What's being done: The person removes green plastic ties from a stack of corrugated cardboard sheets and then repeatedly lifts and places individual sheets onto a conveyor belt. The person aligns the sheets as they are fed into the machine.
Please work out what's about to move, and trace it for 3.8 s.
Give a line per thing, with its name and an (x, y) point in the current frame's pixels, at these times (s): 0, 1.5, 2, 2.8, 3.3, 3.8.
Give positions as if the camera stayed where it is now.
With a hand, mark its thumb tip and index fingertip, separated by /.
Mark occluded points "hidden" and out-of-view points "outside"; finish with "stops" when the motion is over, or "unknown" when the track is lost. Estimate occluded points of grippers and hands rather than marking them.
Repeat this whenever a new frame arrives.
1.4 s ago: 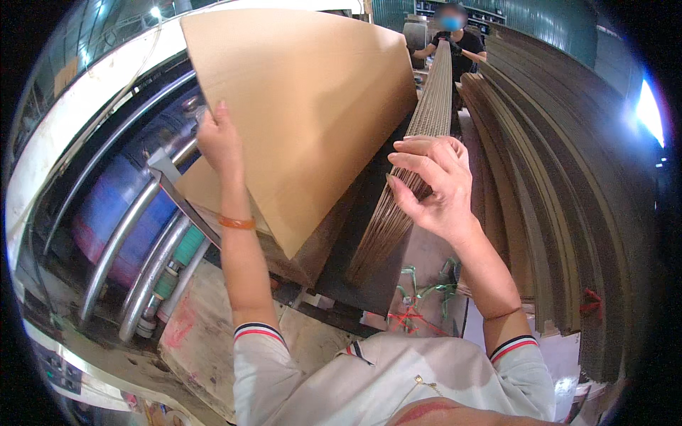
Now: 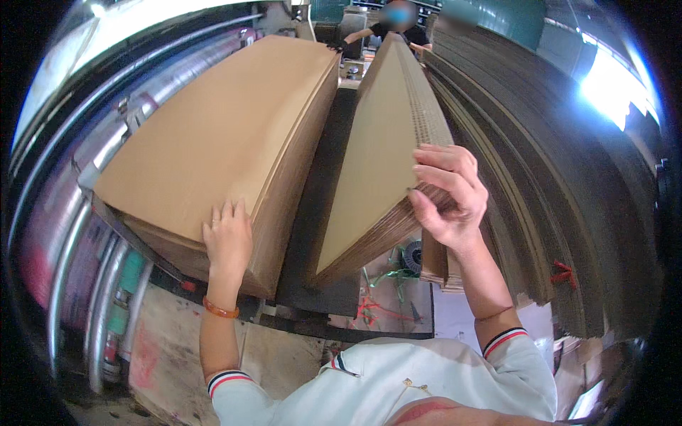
brown cardboard sheet: (229, 133) (259, 127) (259, 127) hidden hidden hidden
bundle of corrugated cardboard sheets: (384, 149) (455, 144) (429, 154) (450, 155) (445, 149) (389, 157)
thin bundle of cardboard sheets: hidden (406, 134) (334, 107) (288, 135) (245, 143) (216, 188)
left hand: (250, 221)/(241, 202) (343, 164)/(337, 131) (303, 139)/(282, 127) (229, 220)/(251, 196) (176, 243)/(183, 215) (316, 213)/(272, 200)
right hand: (412, 191)/(419, 171) (406, 196)/(428, 177) (408, 185)/(423, 169) (420, 187)/(434, 177) (408, 186)/(423, 173) (290, 169)/(311, 111)

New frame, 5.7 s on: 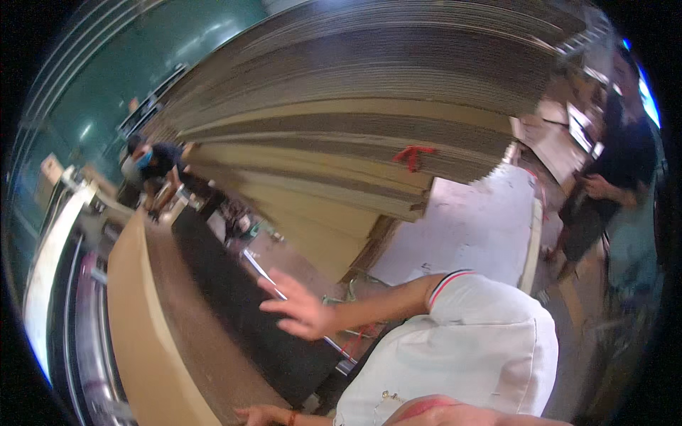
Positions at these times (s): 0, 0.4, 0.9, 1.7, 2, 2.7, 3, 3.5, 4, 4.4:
bundle of corrugated cardboard sheets: hidden (402, 2) (317, 8) (275, 63) (279, 65) (278, 119) (242, 164) (251, 216) (218, 287) (173, 288)
left hand: (235, 406)/outside (238, 400)/outside (233, 409)/outside (59, 278)/(106, 234) (50, 161)/(103, 138) (123, 301)/(108, 263) (138, 327)/(145, 313) (229, 350)/(242, 340) (263, 365)/(281, 352) (223, 401)/(222, 384)
right hand: (282, 329)/(263, 309) (523, 41)/(574, 28) unknown

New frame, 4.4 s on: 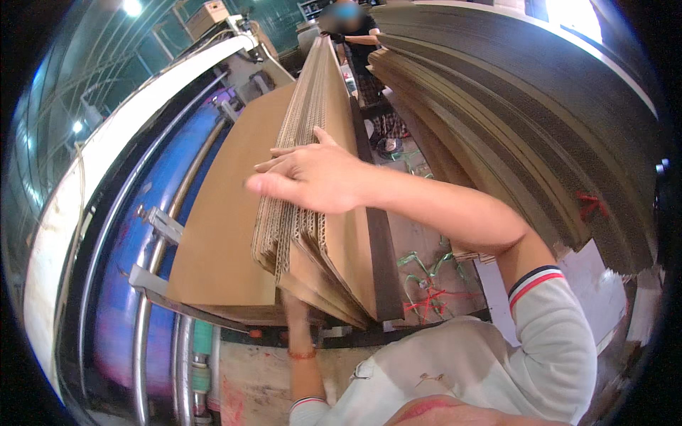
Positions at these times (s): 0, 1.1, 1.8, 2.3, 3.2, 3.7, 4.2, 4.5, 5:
bundle of corrugated cardboard sheets: (311, 160) (343, 168) (353, 142) (365, 153) (383, 163) (373, 153) (365, 171) (369, 185) (378, 211)
brown cardboard sheet: hidden hidden (253, 231) (259, 212) (227, 233) (182, 300) stops
thin bundle of cardboard sheets: hidden (298, 186) (301, 178) (310, 200) (302, 222) (312, 199) (277, 199) (227, 193) (239, 170)
left hand: (280, 282)/(288, 266) (366, 313)/(289, 288) (368, 300)/(311, 281) (254, 282)/(232, 283) (315, 275)/(299, 252) (350, 300)/(288, 277) (296, 284)/(289, 281) (213, 220)/(207, 217) (207, 214)/(196, 186)
right hand: (251, 187)/(267, 186) (356, 275)/(332, 235) (356, 282)/(304, 229) (376, 273)/(331, 222) (393, 268)/(346, 216) (377, 272)/(324, 217) (379, 268)/(361, 236) (390, 263)/(378, 236) (398, 259)/(392, 232)

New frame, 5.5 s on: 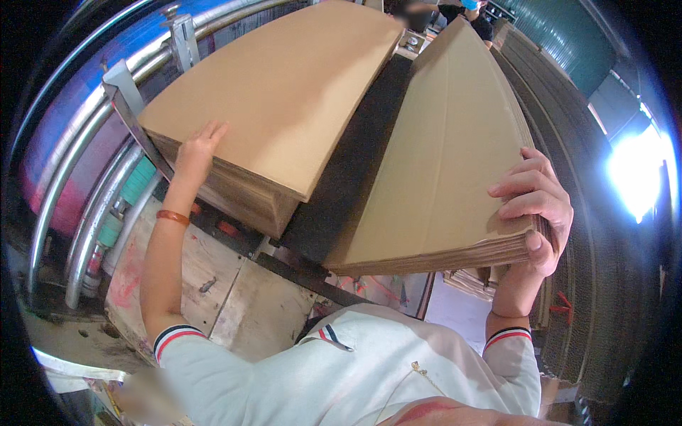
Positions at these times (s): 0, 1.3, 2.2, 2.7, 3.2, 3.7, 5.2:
bundle of corrugated cardboard sheets: (448, 160) (352, 79) (329, 63) (317, 68) (354, 55) (456, 23) (524, 111)
left hand: (202, 146)/(221, 124) (273, 181)/(264, 169) (196, 218)/(181, 208) (235, 187)/(201, 162) (209, 147)/(154, 128) (179, 31)/(147, 23) (188, 246)/(177, 237)
right hand: (525, 250)/(510, 208) (389, 212)/(412, 183) (260, 147)/(296, 122) (237, 179)/(280, 151) (250, 147)/(279, 108) (246, 177)/(267, 137) (297, 185)/(321, 162)

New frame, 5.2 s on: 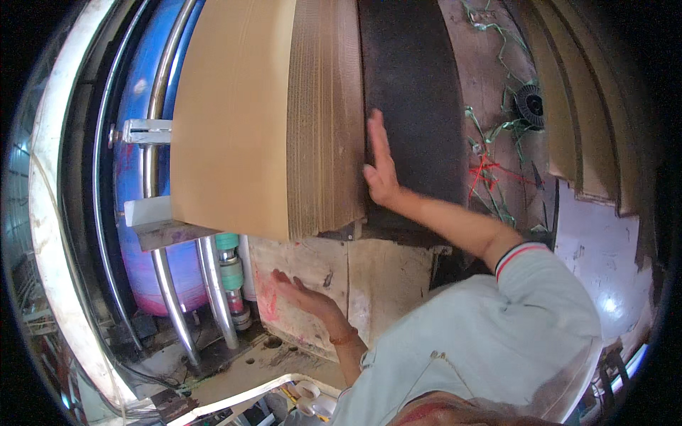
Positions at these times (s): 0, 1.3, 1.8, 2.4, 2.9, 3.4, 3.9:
left hand: (280, 285)/(271, 274) (267, 201)/(250, 201) (309, 215)/(273, 209) (347, 163)/(302, 161) (392, 144)/(340, 120) unknown
right hand: (343, 168)/(352, 125) (517, 188)/(529, 147) unknown

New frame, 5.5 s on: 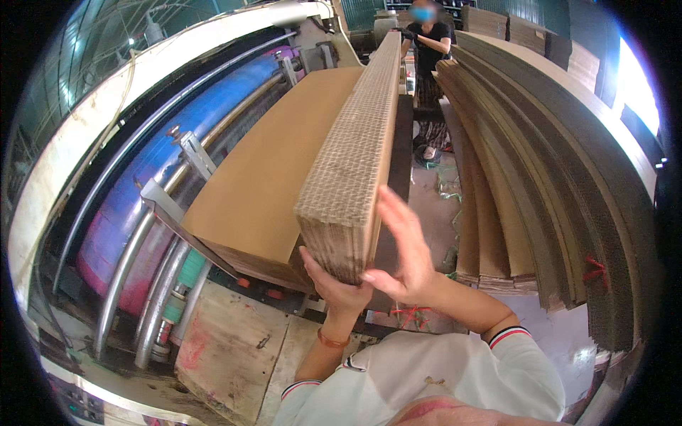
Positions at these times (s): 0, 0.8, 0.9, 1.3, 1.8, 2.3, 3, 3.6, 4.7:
thick bundle of corrugated cardboard sheets: (357, 154) (415, 184) (420, 183) (409, 179) (396, 173) (318, 136) (317, 156) (287, 161) (281, 169)
left hand: (376, 266)/(302, 250) (388, 300)/(358, 288) (389, 301)/(360, 288) (387, 301)/(336, 293) (380, 299)/(347, 288) (342, 251)/(286, 236) (224, 245)/(221, 220) (193, 318)/(181, 306) (241, 285)/(221, 279)
right hand: (363, 280)/(385, 202) (471, 208)/(420, 173) (476, 208)/(430, 171) (456, 234)/(406, 202) (420, 241)/(338, 185) (528, 213)/(498, 131) (361, 254)/(354, 241) (289, 291)/(275, 262) (301, 232)/(318, 214)

